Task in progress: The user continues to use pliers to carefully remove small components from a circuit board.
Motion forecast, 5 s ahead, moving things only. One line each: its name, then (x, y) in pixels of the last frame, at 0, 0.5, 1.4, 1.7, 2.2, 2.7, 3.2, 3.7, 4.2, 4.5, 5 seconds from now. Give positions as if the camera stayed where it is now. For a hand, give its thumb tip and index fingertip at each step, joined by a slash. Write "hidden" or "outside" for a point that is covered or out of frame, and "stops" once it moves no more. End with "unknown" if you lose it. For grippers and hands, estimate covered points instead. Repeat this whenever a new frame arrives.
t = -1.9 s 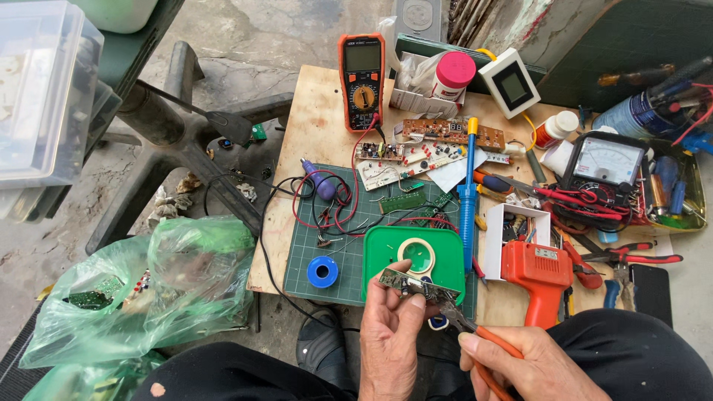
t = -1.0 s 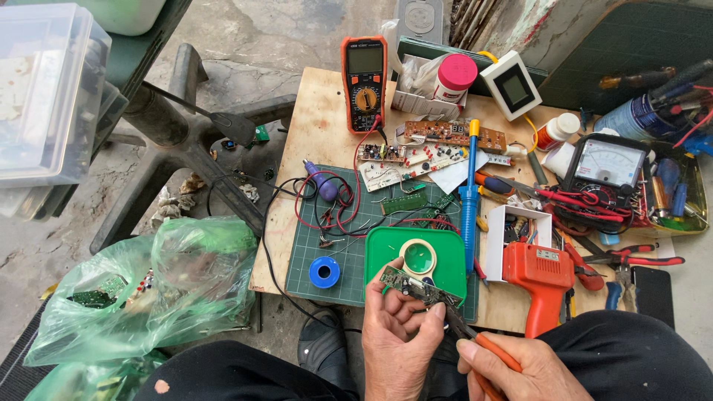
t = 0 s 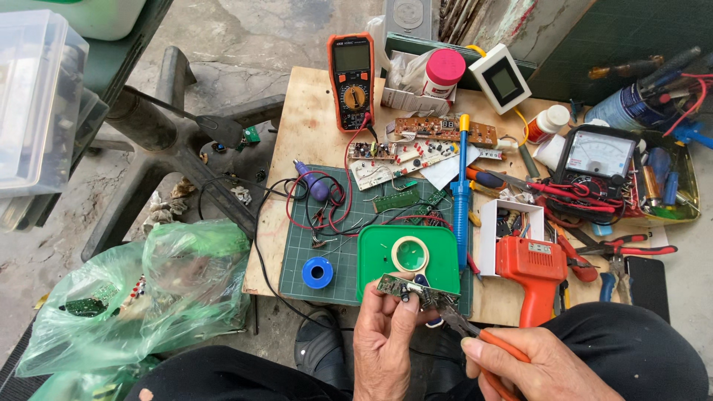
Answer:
small green circuit board: (417, 292) (419, 293) (417, 289) (419, 288) (418, 289) (420, 289) (421, 290) (422, 291) (421, 288) (418, 287) (373, 266)
orange-handled cutting pliers: (482, 344) (484, 346) (479, 341) (480, 342) (479, 342) (481, 344) (481, 345) (481, 343) (475, 343) (470, 340) (460, 323)
left hand: (412, 298)/(410, 278) (413, 299)/(414, 286) (412, 295)/(412, 275) (412, 295)/(414, 273) (413, 295)/(413, 273) (414, 295)/(416, 282) (414, 295)/(418, 277) (416, 297)/(419, 276) (428, 304)/(417, 274) (441, 305)/(414, 280) (384, 272)/(365, 257)
right hand: (462, 345)/(478, 384) (465, 345)/(488, 387) (460, 342)/(475, 380) (465, 345)/(472, 382) (465, 340)/(473, 379) (465, 342)/(478, 384) (463, 341)/(475, 384) (467, 344)/(475, 384) (463, 339)/(479, 384) (455, 335)/(471, 379) (443, 311)/(442, 341)

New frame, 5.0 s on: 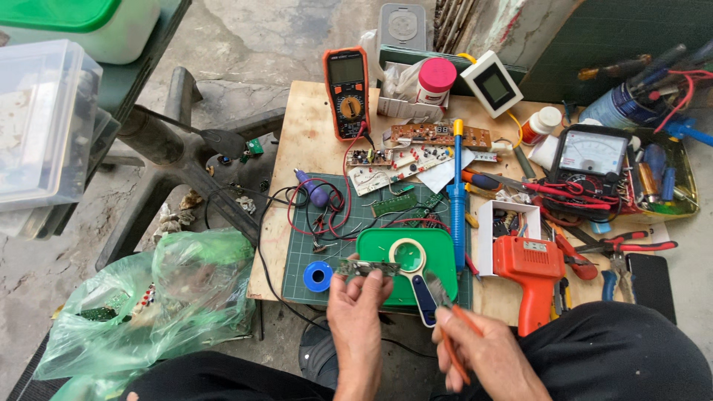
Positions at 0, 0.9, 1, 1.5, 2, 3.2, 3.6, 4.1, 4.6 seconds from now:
small green circuit board: (368, 268) (393, 261) (397, 258) (409, 255) (418, 255) (423, 263) (408, 306) (360, 319) (355, 314)
orange-handled cutting pliers: (452, 321) (443, 254) (448, 255) (463, 256) (470, 255) (476, 265) (457, 306) (430, 270) (441, 261)
magnifying glass with blue handle: (414, 275) (414, 275) (414, 275) (414, 275) (414, 275) (414, 275) (414, 275) (415, 274) (427, 265)
left hand: (378, 273)/(360, 260) (382, 286)/(385, 266) (381, 288)/(387, 265) (384, 285)/(384, 265) (379, 275)/(375, 260) (371, 304)/(369, 287) (414, 313)/(422, 309) (363, 321)/(367, 329) (356, 316)/(362, 319)
right hand: (436, 310)/(435, 339) (417, 262)/(421, 266) (423, 261)/(425, 265) (435, 263)/(436, 265) (442, 261)/(447, 266) (451, 269)/(455, 274) (434, 311)/(432, 311) (408, 287)/(431, 276) (422, 277)/(439, 271)

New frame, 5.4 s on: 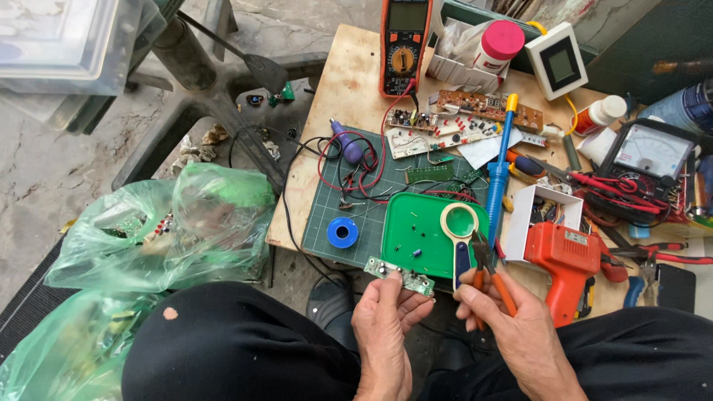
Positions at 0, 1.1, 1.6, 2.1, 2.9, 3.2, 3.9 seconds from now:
small green circuit board: (400, 276) (415, 287) (417, 288) (418, 286) (419, 281) (423, 276) (463, 287)
orange-handled cutting pliers: (487, 276) (471, 267) (472, 267) (472, 268) (473, 272) (482, 267) (508, 252)
left hand: (393, 273)/(403, 281) (409, 280)/(412, 294) (412, 279)/(416, 292) (412, 279)/(414, 288) (415, 281)/(417, 283) (410, 279)/(415, 276) (456, 295)/(457, 273)
right hand: (463, 290)/(457, 285) (444, 295)/(445, 276) (447, 293)/(446, 278) (445, 295)/(445, 280) (446, 296)/(448, 279) (451, 293)/(455, 270) (474, 276)/(476, 260)

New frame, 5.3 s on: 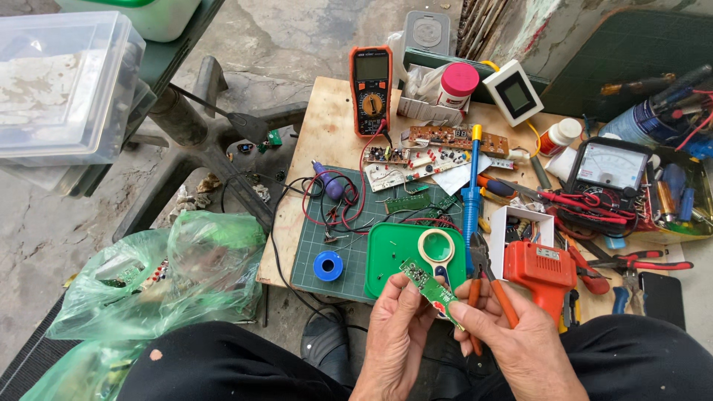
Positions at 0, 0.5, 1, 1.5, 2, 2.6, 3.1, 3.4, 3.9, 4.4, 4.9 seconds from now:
small green circuit board: (435, 293) (447, 303) (448, 305) (441, 305) (444, 306) (447, 307) (452, 313) (454, 313) (453, 310) (420, 297) (427, 305)
orange-handled cutting pliers: (486, 284) (498, 287) (496, 289) (489, 297) (493, 293) (497, 293) (501, 297) (503, 297) (503, 295) (495, 287) (494, 254)
left hand: (414, 283)/(419, 279) (429, 293)/(429, 290) (432, 295)/(433, 290) (423, 295)/(430, 291) (426, 296)/(427, 296) (428, 297)/(442, 292) (436, 304)/(442, 304) (437, 303)/(437, 306) (435, 299)/(438, 301) (401, 291)/(404, 284) (406, 299)/(408, 294)
right hand: (453, 309)/(456, 298) (471, 317)/(469, 307) (471, 320)/(469, 310) (468, 325)/(476, 294) (466, 324)/(465, 311) (470, 324)/(468, 312) (476, 334)/(474, 316) (477, 333)/(476, 316) (476, 328)/(474, 316) (482, 287)/(472, 289) (487, 252)/(494, 248)

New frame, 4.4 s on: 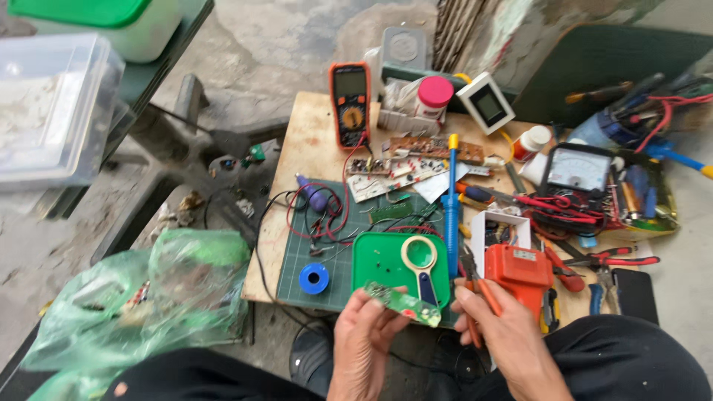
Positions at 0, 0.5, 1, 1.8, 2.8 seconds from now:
small green circuit board: (403, 304) (411, 312) (425, 320) (431, 323) (453, 337)
orange-handled cutting pliers: (475, 290) (473, 258) (462, 240) (455, 255) (455, 255)
orange soldering gun: (519, 273) (519, 273) (519, 273) (566, 291) (568, 301)
left hand: (384, 299)/(387, 292) (390, 307)/(392, 302) (405, 313)/(404, 309) (412, 316)/(415, 306) (432, 324)/(426, 322)
right hand: (462, 290)/(453, 293) (464, 256)/(472, 252) (457, 242)/(465, 240) (543, 315)/(555, 299) (534, 312)/(531, 339)

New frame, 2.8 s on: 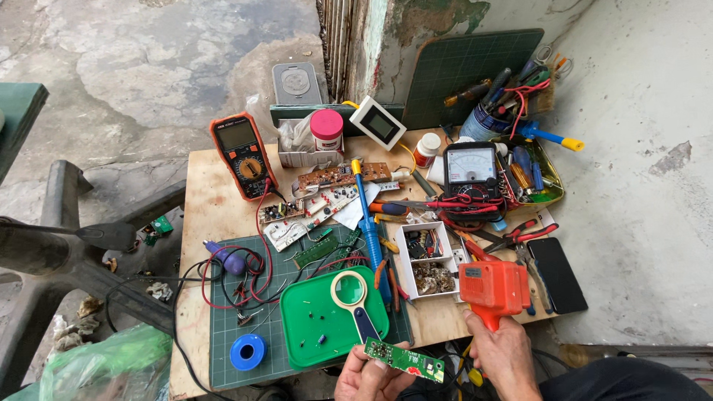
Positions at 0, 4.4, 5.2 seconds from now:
small green circuit board: (404, 360) (287, 320) (292, 325)
orange soldering gun: (494, 292) (475, 289) (368, 336)
left hand: (381, 355)/(377, 353) (271, 328)/(267, 326) (277, 336)/(273, 332)
right hand: (468, 312)/(472, 339) (425, 327)/(418, 332) (343, 368)/(347, 380)

